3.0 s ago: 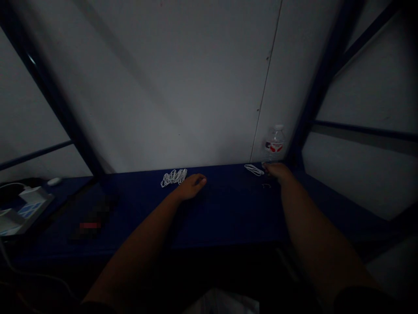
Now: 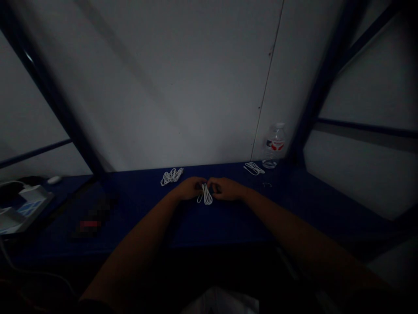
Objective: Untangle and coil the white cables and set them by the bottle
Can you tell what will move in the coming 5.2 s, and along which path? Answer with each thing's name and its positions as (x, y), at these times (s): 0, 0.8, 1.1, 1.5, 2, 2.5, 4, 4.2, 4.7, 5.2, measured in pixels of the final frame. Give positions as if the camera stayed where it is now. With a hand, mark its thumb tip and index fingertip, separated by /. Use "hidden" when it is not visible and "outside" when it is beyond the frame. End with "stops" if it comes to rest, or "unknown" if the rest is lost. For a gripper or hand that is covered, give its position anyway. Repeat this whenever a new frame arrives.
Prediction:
white cable: (206, 194) (209, 194) (214, 194) (214, 189) (208, 185) (208, 178) (211, 187) (212, 185) (212, 185) (209, 177)
left hand: (205, 192)/(208, 185) (208, 180)/(205, 175) (214, 195)/(212, 196) (210, 204)/(208, 202) (201, 186)/(200, 184) (201, 181)/(198, 181) (206, 192)/(207, 185) (205, 192)/(209, 182) (207, 187)/(204, 192) (198, 178)/(197, 182)
right hand: (214, 196)/(209, 191) (212, 184)/(215, 189) (220, 170)/(217, 175) (220, 172)/(218, 177) (221, 169)/(220, 176) (229, 162)/(226, 169) (224, 168)/(221, 174) (225, 166)/(223, 174) (225, 164)/(224, 174) (235, 157)/(232, 163)

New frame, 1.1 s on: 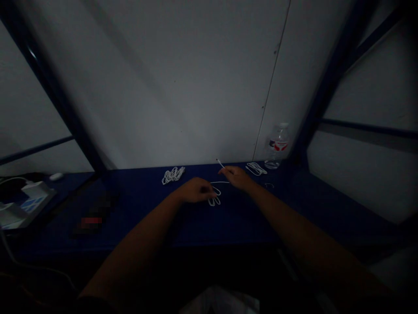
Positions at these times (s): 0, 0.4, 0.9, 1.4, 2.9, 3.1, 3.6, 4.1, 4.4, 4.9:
white cable: (215, 194) (215, 188) (209, 184) (209, 178) (212, 186) (213, 184) (213, 185) (210, 177) (208, 180) (207, 178)
left hand: (216, 195)/(213, 196) (211, 204)/(209, 201) (202, 185)/(201, 183) (202, 180)/(199, 180) (207, 191)/(208, 184) (206, 192)/(210, 182) (209, 186)/(205, 191) (199, 177)/(198, 181) (192, 179)/(192, 178) (184, 171)/(182, 179)
right hand: (222, 169)/(219, 174) (221, 171)/(219, 176) (223, 168)/(221, 175) (231, 161)/(227, 168) (226, 167)/(222, 174) (227, 166)/(224, 174) (227, 164)/(226, 173) (237, 156)/(234, 163) (234, 165)/(230, 162) (244, 162)/(242, 159)

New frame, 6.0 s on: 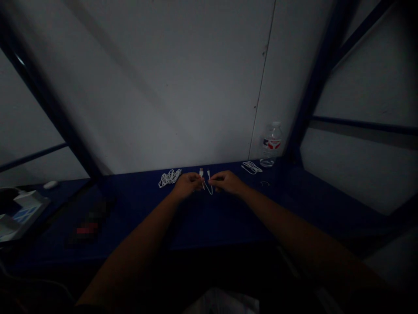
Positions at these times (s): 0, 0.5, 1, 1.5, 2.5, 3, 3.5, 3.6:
white cable: (207, 185) (206, 183) (204, 185) (200, 188) (202, 179) (210, 167) (213, 182) (215, 188)
left hand: (206, 179)/(203, 182) (207, 179)/(204, 181) (199, 179)/(198, 181) (198, 181)/(199, 181) (197, 173)/(201, 171) (134, 163)/(137, 161) (121, 167)/(125, 163) (134, 162)/(136, 160)
right hand: (209, 182)/(210, 184) (210, 179)/(211, 181) (212, 175)/(212, 177) (211, 177)/(211, 179) (217, 172)/(216, 170) (278, 146)/(279, 146) (313, 155)/(314, 152) (305, 151)/(308, 149)

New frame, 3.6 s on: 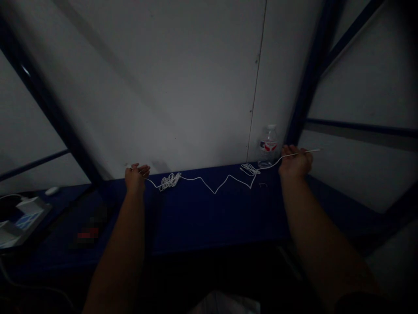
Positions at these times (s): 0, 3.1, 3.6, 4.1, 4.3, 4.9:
white cable: (215, 190) (214, 190) (215, 186) (208, 175) (205, 177) (208, 184)
left hand: (135, 166)/(137, 165) (188, 185)/(184, 189) (188, 199)/(184, 196) (182, 169)/(183, 173) (182, 170)/(184, 172) (188, 178)/(188, 179)
right hand: (301, 152)/(303, 150) (259, 155)/(259, 154) unknown

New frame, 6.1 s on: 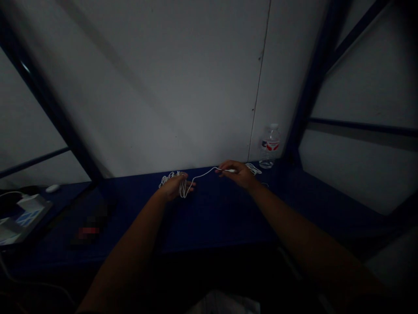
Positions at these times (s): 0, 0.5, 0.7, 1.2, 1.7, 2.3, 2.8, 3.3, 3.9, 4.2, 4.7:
white cable: (190, 183) (188, 186) (189, 189) (197, 194) (206, 193) (210, 188) (209, 187) (209, 192) (214, 186) (211, 183) (206, 179)
left hand: (188, 175)/(188, 177) (189, 173)/(188, 176) (194, 176)/(192, 175) (199, 173)/(206, 178) (213, 205)/(210, 174) (218, 201)/(216, 195) (212, 196)/(209, 199) unknown
right hand: (224, 174)/(223, 171) (202, 215)/(198, 215) (197, 216)/(194, 215) (198, 188)/(201, 188) (201, 191)/(201, 188) (207, 179)/(212, 183) (206, 184)/(211, 190) (206, 194)/(203, 191) (208, 181)/(213, 188) (236, 171)/(235, 171) (263, 184)/(262, 185)

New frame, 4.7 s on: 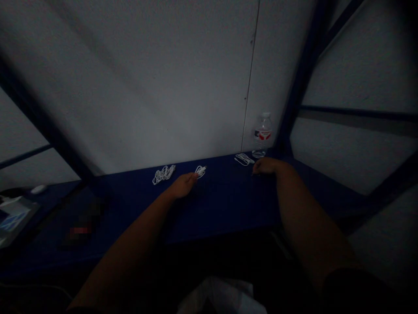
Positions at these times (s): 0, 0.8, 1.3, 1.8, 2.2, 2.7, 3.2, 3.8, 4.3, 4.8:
white cable: (199, 172) (198, 172) (200, 177) (201, 179) (193, 167) (195, 168) (193, 168) (192, 168) (196, 173) (198, 178)
thin twist tie: (256, 173) hidden hidden hidden (199, 172) (198, 174) (198, 175) (199, 176) (200, 177) hidden
left hand: (198, 175)/(196, 184) (197, 174)/(197, 183) (204, 183)/(201, 187) (204, 183)/(201, 189) (196, 169)/(199, 174) (200, 171)/(199, 176) (197, 171)/(198, 168) (196, 171)/(197, 173) (200, 176)/(199, 182) (202, 178)/(201, 187)
right hand: (255, 174)/(254, 174) (252, 160)/(250, 160) (241, 153)/(233, 153) (207, 171)/(199, 167) (205, 173)/(201, 170) (203, 176)/(200, 174) (203, 177)/(204, 177) (205, 176)/(207, 178) (204, 177)/(205, 178) (202, 183)/(199, 178)

